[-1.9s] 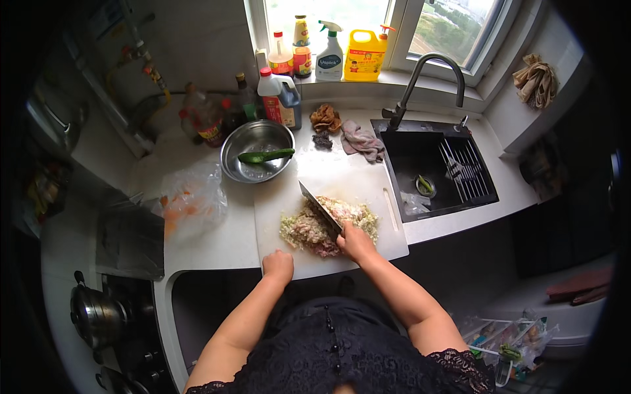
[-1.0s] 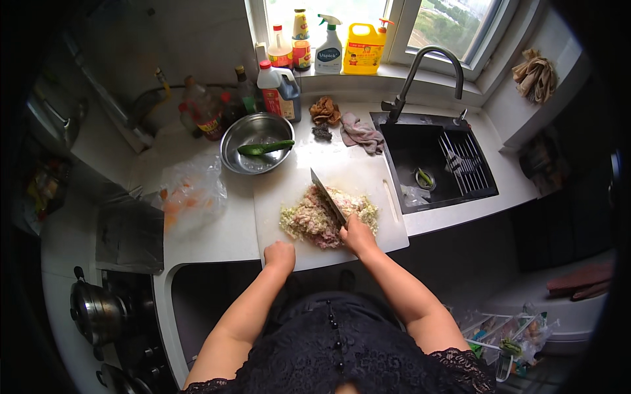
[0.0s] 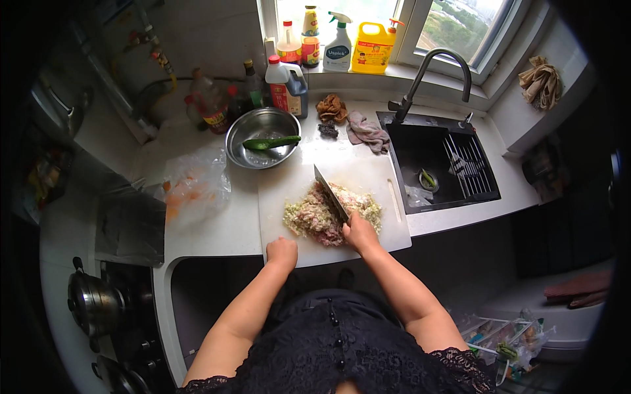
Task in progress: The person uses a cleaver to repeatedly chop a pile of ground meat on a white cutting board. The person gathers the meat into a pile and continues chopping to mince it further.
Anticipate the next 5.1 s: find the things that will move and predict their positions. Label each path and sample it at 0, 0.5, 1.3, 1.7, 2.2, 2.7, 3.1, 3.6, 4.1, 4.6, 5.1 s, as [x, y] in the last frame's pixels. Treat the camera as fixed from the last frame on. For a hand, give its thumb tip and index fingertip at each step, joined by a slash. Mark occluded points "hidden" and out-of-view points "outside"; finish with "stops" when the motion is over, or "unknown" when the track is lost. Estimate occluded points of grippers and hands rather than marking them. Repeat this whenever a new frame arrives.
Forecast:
steel cleaver: [332, 195] [331, 188] [331, 189] [326, 193] [348, 188] [337, 179] [339, 182] [336, 191] [351, 193] [365, 188] [351, 191]
right hand: [345, 224]/[353, 220] [344, 222]/[351, 216] [343, 222]/[351, 217] [339, 227]/[347, 223] [357, 218]/[366, 215] [349, 214]/[358, 209] [351, 217]/[359, 213] [349, 221]/[358, 217] [362, 221]/[370, 219] [375, 218]/[382, 215] [364, 220]/[371, 217]

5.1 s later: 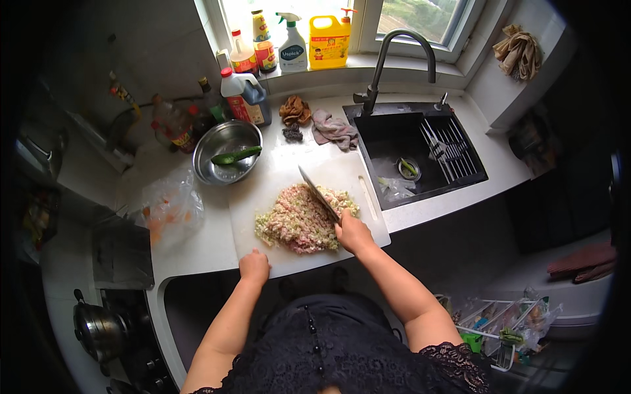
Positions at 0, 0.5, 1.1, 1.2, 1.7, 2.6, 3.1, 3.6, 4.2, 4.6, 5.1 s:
steel cleaver: [319, 195] [319, 191] [321, 189] [321, 194] [323, 195] [376, 199] [337, 189] [295, 208] [295, 197] [303, 201] [307, 188]
right hand: [337, 222]/[345, 218] [337, 221]/[345, 216] [337, 222]/[346, 217] [337, 223]/[345, 217] [337, 223]/[345, 218] [383, 227]/[388, 230] [345, 226]/[351, 221] [316, 237]/[319, 230] [314, 232]/[323, 225] [318, 227]/[327, 224] [322, 221]/[331, 216]

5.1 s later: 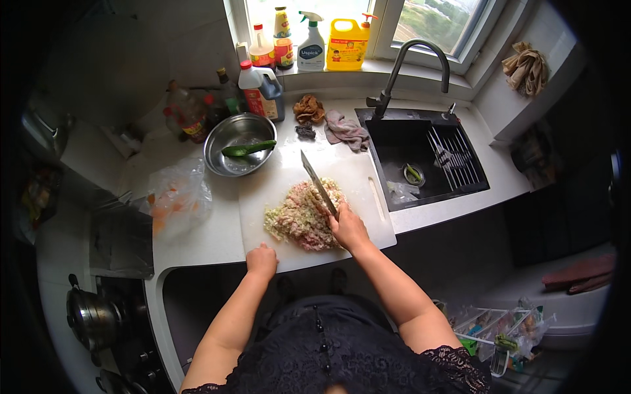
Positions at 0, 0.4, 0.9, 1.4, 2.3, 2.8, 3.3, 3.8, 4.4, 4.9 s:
steel cleaver: [319, 185] [328, 189] [355, 180] [383, 238] [330, 211] [322, 205] [375, 219] [351, 203] [309, 206] [286, 193]
left hand: [278, 261]/[269, 258] [277, 261]/[268, 258] [276, 262]/[268, 258] [276, 263]/[267, 259] [276, 231]/[282, 248] [273, 217]/[292, 230] [280, 244]/[286, 252] [278, 248]/[283, 254] [298, 239]/[302, 247] [275, 228]/[274, 225]
right hand: [332, 218]/[341, 214] [338, 215]/[347, 211] [357, 215]/[363, 217] [373, 263]/[375, 270] [292, 230]/[307, 235] [281, 227]/[304, 223] [355, 255]/[371, 243] [335, 243]/[351, 230] [294, 246]/[311, 229] [315, 263]/[322, 249]

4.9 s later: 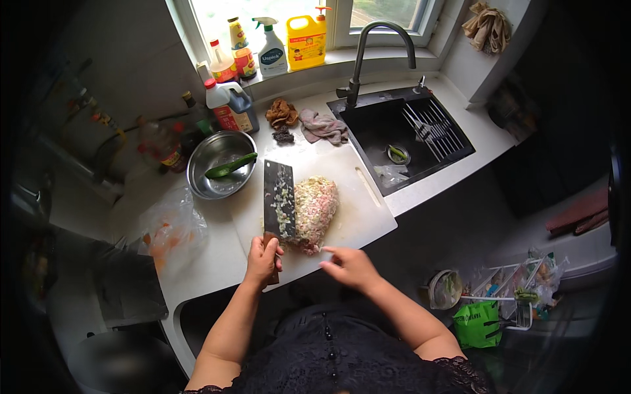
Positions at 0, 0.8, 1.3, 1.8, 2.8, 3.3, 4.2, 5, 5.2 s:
steel cleaver: [279, 202] [299, 199] [296, 202] [305, 189] [293, 202] [288, 200] [297, 198] [325, 205] [325, 202]
left hand: [276, 239]/[275, 236] [292, 233]/[285, 227] [289, 236]/[282, 230] [297, 229]/[291, 223] [285, 233]/[279, 230] [283, 231]/[276, 224] [289, 229]/[284, 223] [313, 239]/[307, 230] [312, 234]/[306, 227]
right hand: [324, 264]/[327, 249] [359, 242]/[363, 227] stops

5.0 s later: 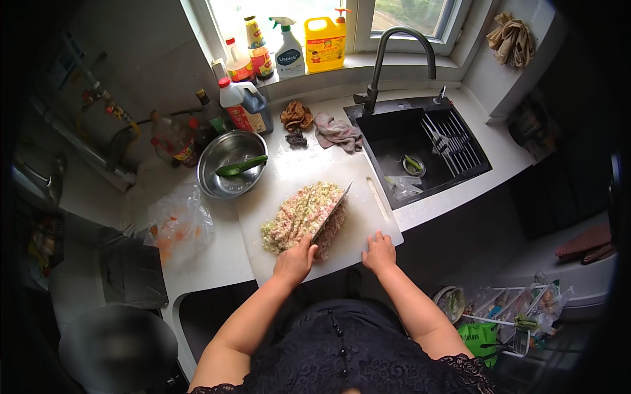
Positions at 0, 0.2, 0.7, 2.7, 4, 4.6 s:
steel cleaver: [330, 214] [331, 210] [317, 210] [320, 209] [302, 204] [294, 202]
left hand: [315, 248]/[310, 238] [314, 242]/[309, 234] [304, 243]/[298, 236] [306, 240]/[301, 233] [289, 240]/[284, 235] [287, 240]/[281, 236]

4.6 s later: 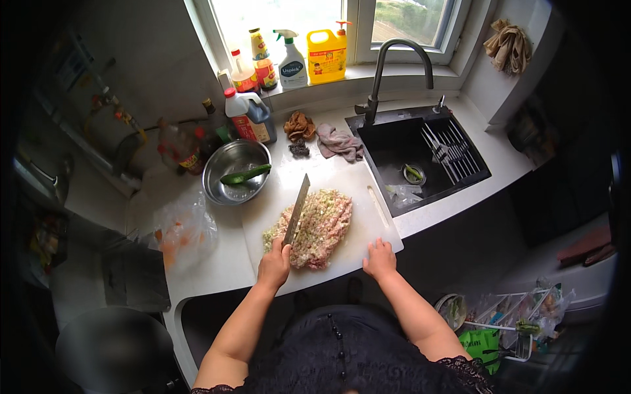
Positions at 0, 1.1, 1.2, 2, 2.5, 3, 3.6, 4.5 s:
steel cleaver: [297, 211] [316, 207] [316, 210] [315, 209] [313, 215] [314, 217] [315, 208] [319, 208]
left hand: [289, 248]/[284, 243] [304, 242]/[298, 238] [304, 243]/[298, 239] [303, 244]/[297, 239] [300, 249]/[295, 244] [299, 247]/[294, 244] [303, 242]/[298, 238] [308, 246]/[303, 237]

